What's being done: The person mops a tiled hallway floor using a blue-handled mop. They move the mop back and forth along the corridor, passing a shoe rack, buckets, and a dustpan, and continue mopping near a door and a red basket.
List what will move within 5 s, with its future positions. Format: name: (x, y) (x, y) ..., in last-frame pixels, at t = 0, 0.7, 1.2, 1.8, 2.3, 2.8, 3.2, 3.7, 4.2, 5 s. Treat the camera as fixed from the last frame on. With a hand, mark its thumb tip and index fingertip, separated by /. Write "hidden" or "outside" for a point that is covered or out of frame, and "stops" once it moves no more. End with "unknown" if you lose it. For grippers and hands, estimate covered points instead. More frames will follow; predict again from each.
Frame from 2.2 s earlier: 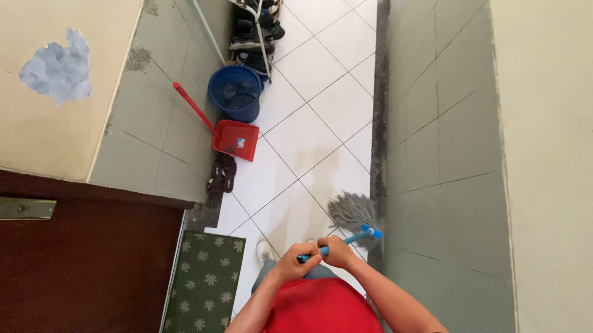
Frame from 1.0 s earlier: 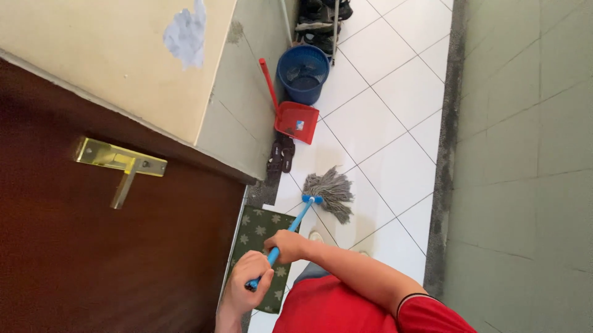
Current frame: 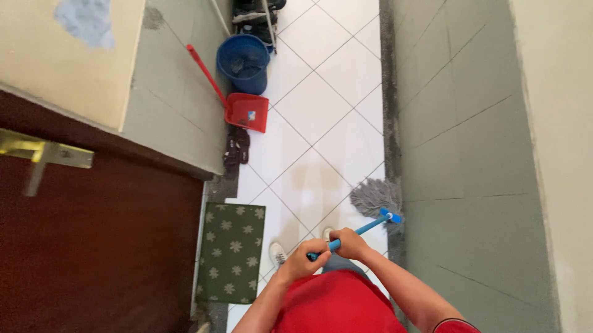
blue-handled string mop: (385, 217) (205, 241) (314, 264) (388, 305) (280, 320) outside outside outside outside outside
left hand: (329, 252)/(320, 262) (152, 330)/outside (275, 322)/(274, 327) outside outside outside outside outside outside outside
right hand: (336, 248)/(336, 245) (195, 295)/(192, 294) (280, 295)/(283, 293) (352, 319)/(352, 317) outside outside outside outside outside outside

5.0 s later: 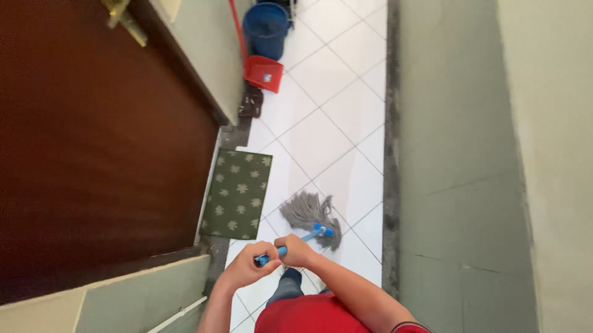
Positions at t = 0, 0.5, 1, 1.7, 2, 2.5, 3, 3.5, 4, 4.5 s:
blue-handled string mop: (321, 231) (388, 262) (295, 261) (270, 298) (354, 314) outside outside outside outside outside
left hand: (278, 260)/(272, 265) (355, 279)/(351, 285) (217, 301)/(219, 306) outside outside outside outside outside outside outside
right hand: (281, 257)/(284, 255) (343, 269)/(353, 272) (247, 287)/(244, 285) (233, 322)/(231, 325) (306, 331)/(307, 332) outside outside outside outside outside

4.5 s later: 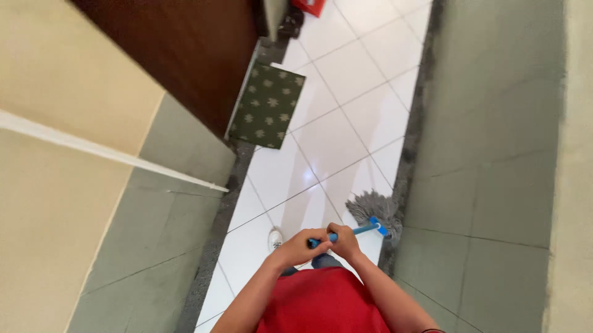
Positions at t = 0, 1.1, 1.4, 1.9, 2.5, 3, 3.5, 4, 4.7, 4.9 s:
blue-handled string mop: (375, 226) (303, 226) (377, 263) (390, 299) (215, 283) (266, 325) outside outside outside outside
left hand: (330, 246)/(324, 249) (279, 274)/(267, 282) (354, 303)/(346, 302) outside outside outside outside outside outside outside
right hand: (325, 238)/(328, 233) (271, 255)/(267, 247) (334, 275)/(333, 270) (339, 307)/(340, 310) (199, 319)/(200, 325) outside outside outside outside outside

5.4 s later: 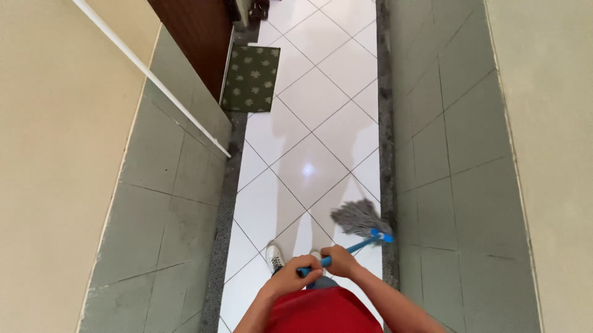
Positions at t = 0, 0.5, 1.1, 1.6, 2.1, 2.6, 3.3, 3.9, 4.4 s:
blue-handled string mop: (378, 237) (345, 239) (176, 233) (228, 250) (361, 281) (320, 293) (162, 308) (331, 326) outside
left hand: (321, 270)/(316, 276) (274, 281)/(272, 288) (139, 314)/outside (207, 318)/(192, 331) outside outside outside outside outside
right hand: (327, 263)/(329, 263) (295, 267)/(292, 266) (172, 284)/(174, 287) (217, 291)/(220, 293) (313, 313)/(314, 313) (273, 319)/(269, 315) outside outside outside

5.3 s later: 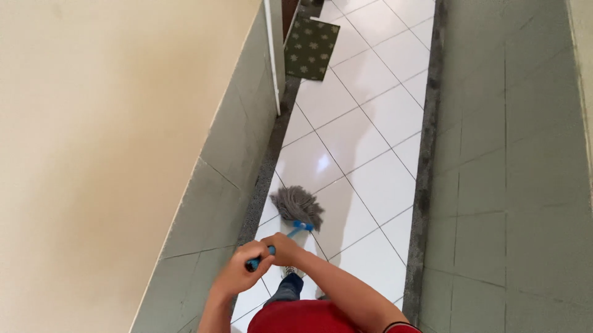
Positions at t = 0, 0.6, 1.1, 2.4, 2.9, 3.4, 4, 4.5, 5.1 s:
blue-handled string mop: (301, 227) (436, 301) (370, 267) (418, 332) outside (235, 315) outside outside outside
left hand: (272, 256)/(260, 268) (383, 299)/(375, 304) (308, 296)/(292, 306) outside outside outside outside outside outside
right hand: (260, 254)/(262, 259) (370, 294)/(373, 300) (310, 283)/(307, 281) (368, 332)/(371, 331) outside outside outside outside outside

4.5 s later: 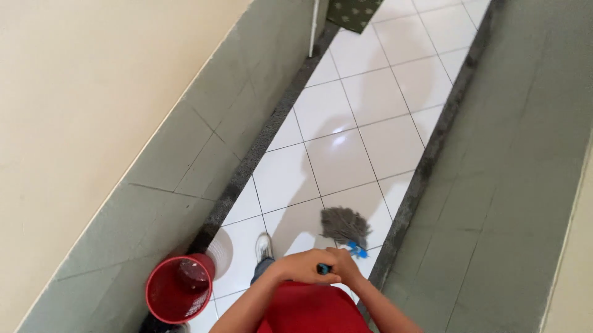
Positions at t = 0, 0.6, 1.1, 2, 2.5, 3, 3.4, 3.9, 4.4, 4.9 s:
blue-handled string mop: (356, 250) (323, 244) (190, 210) outside outside (135, 296) (192, 331) outside outside outside
left hand: (339, 279)/(331, 280) (253, 269)/(242, 276) (158, 271)/(138, 283) outside outside outside outside outside outside outside
right hand: (326, 263)/(330, 264) (275, 259)/(274, 256) (173, 252)/(174, 251) outside outside/(237, 329) outside outside outside outside outside

